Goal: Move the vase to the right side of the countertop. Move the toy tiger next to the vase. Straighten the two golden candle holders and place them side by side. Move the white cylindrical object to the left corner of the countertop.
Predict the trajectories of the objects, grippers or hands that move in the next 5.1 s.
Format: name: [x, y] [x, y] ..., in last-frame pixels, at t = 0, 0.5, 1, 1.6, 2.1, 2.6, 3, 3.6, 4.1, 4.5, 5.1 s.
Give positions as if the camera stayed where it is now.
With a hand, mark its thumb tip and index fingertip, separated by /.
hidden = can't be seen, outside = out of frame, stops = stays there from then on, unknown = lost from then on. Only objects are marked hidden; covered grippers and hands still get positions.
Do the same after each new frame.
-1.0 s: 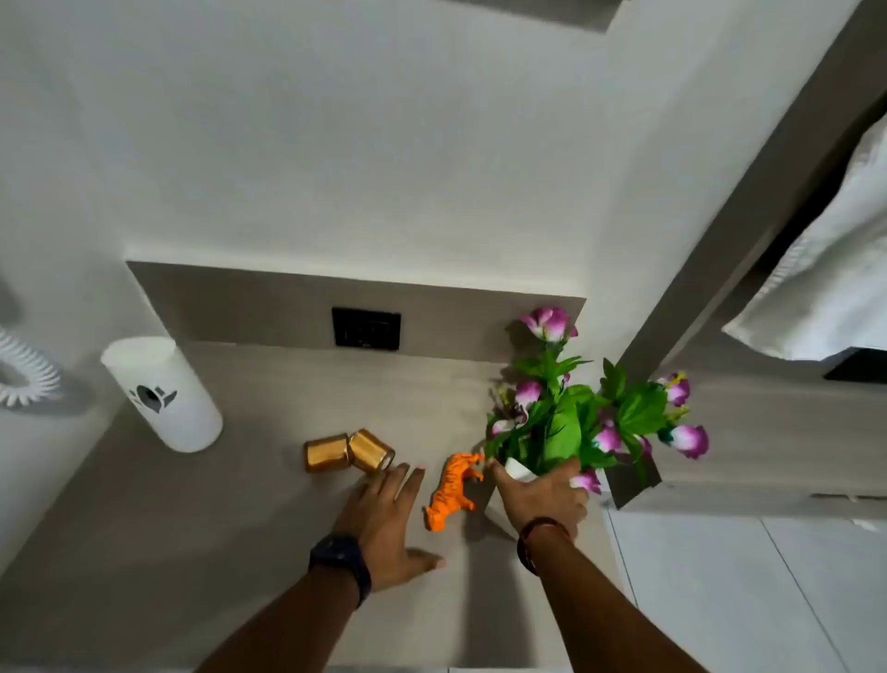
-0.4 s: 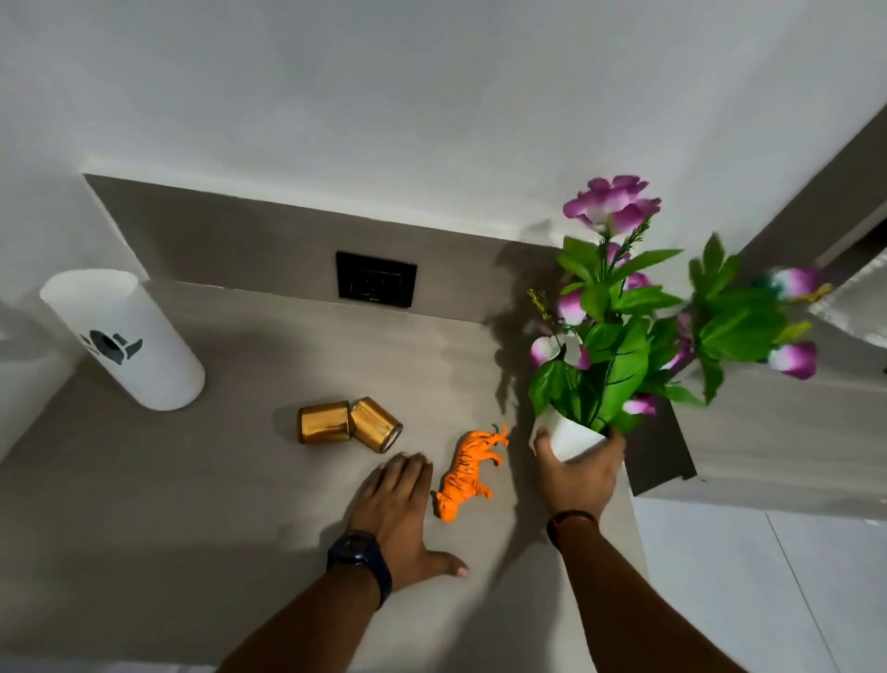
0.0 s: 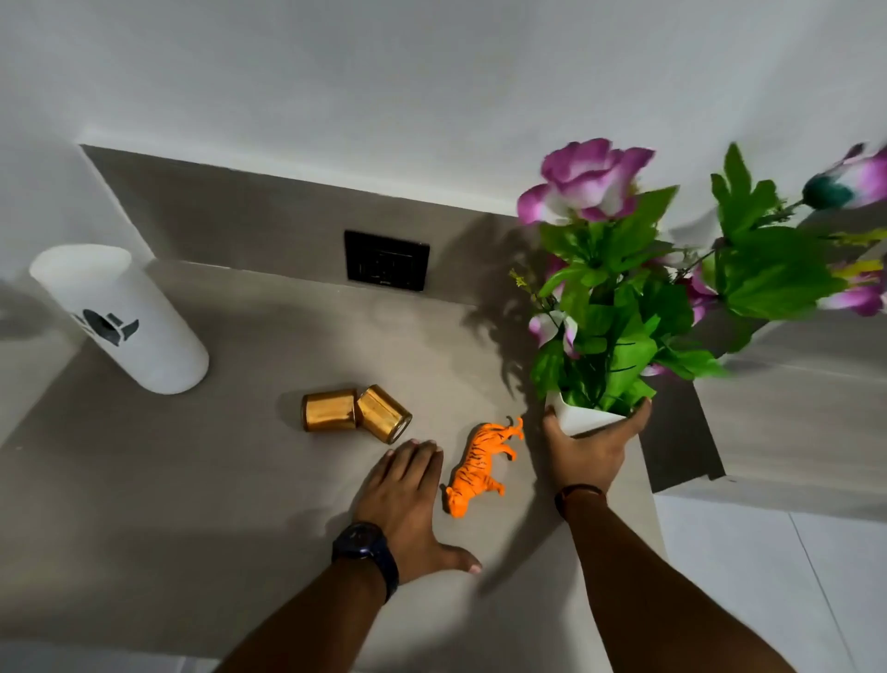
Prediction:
white vase with pink flowers: [613, 333] [614, 355] [612, 362] stops
orange toy tiger: [478, 465] [478, 465] [480, 456] [505, 394] [500, 390] [509, 411] stops
golden candle holder: [330, 411] [330, 411] [330, 411] [330, 411] [330, 411] [337, 410] [340, 382] stops
golden candle holder: [383, 413] [383, 413] [383, 413] [383, 413] [383, 413] [379, 406] [409, 387] [403, 391] stops
white cylindrical air freshener: [122, 321] [122, 321] [122, 321] [122, 321] [122, 321] [122, 321] [122, 321] [122, 321] [122, 321] [128, 287] [131, 219]
left hand: [481, 564]/[437, 442] [481, 563]/[438, 442] [481, 565]/[439, 440] [478, 567]/[438, 444] [468, 582]/[440, 460] [346, 436]/[333, 368] [351, 395]/[335, 367] [317, 387]/[270, 352] [186, 370]/[96, 362] [199, 322]/[115, 302] [188, 258]/[119, 244]
right hand: [549, 410]/[645, 397] [540, 413]/[641, 415] [451, 454]/[494, 445] [502, 376]/[489, 401] [466, 373]/[495, 384] [355, 432]/[377, 395] [386, 405]/[418, 377] [343, 404]/[399, 347] [210, 474]/[235, 398] [177, 454]/[214, 377] [179, 451]/[216, 373]

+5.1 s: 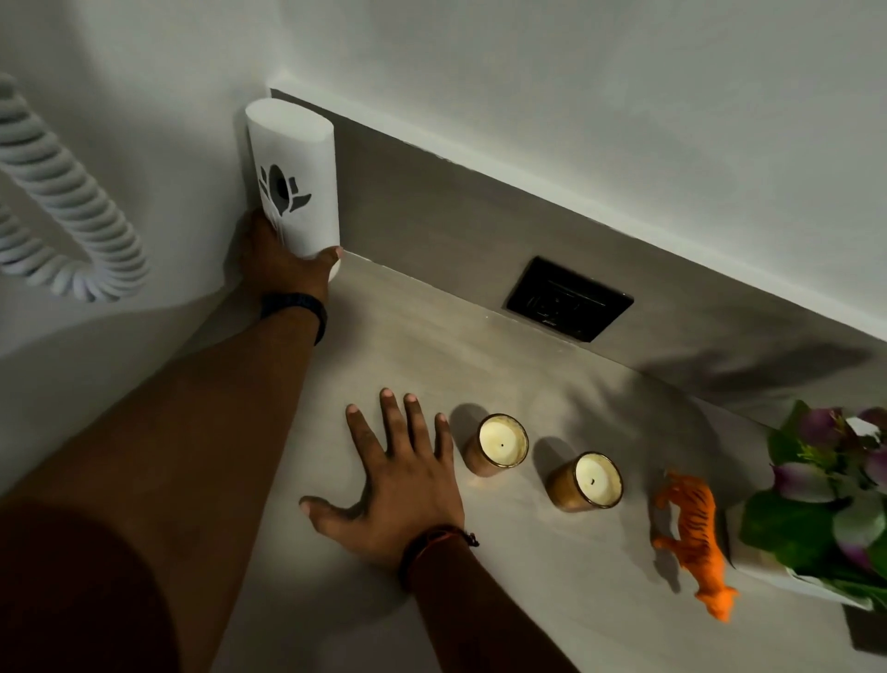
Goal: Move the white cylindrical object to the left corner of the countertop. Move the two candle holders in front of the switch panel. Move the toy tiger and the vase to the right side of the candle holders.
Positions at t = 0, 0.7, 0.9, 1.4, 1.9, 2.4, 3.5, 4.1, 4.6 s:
white vase with pink flowers: [820, 525] [820, 525] [820, 525] [820, 525] [820, 525] [820, 525] [820, 525] [859, 431] [858, 400]
orange toy tiger: [696, 538] [696, 538] [696, 538] [696, 538] [696, 538] [696, 538] [683, 530] [676, 444] [678, 422]
golden candle holder: [495, 444] [495, 444] [495, 444] [492, 440] [490, 330] [498, 315] stops
golden candle holder: [586, 482] [586, 482] [586, 482] [587, 476] [594, 375] [592, 352] stops
left hand: [342, 246]/[271, 211] [372, 266]/[274, 231] [422, 346]/[368, 312] [520, 477]/[484, 421] [508, 357]/[481, 316] [516, 366]/[480, 287] [748, 551]/[670, 522] [711, 442]/[679, 459] [717, 417]/[681, 434]
right hand: [306, 494]/[355, 397] [311, 486]/[360, 397] [369, 491]/[395, 436] [556, 483]/[638, 461] [564, 377]/[638, 357] [558, 359]/[630, 337] [760, 601]/[876, 631] [738, 473]/[807, 492] [745, 442]/[797, 457]

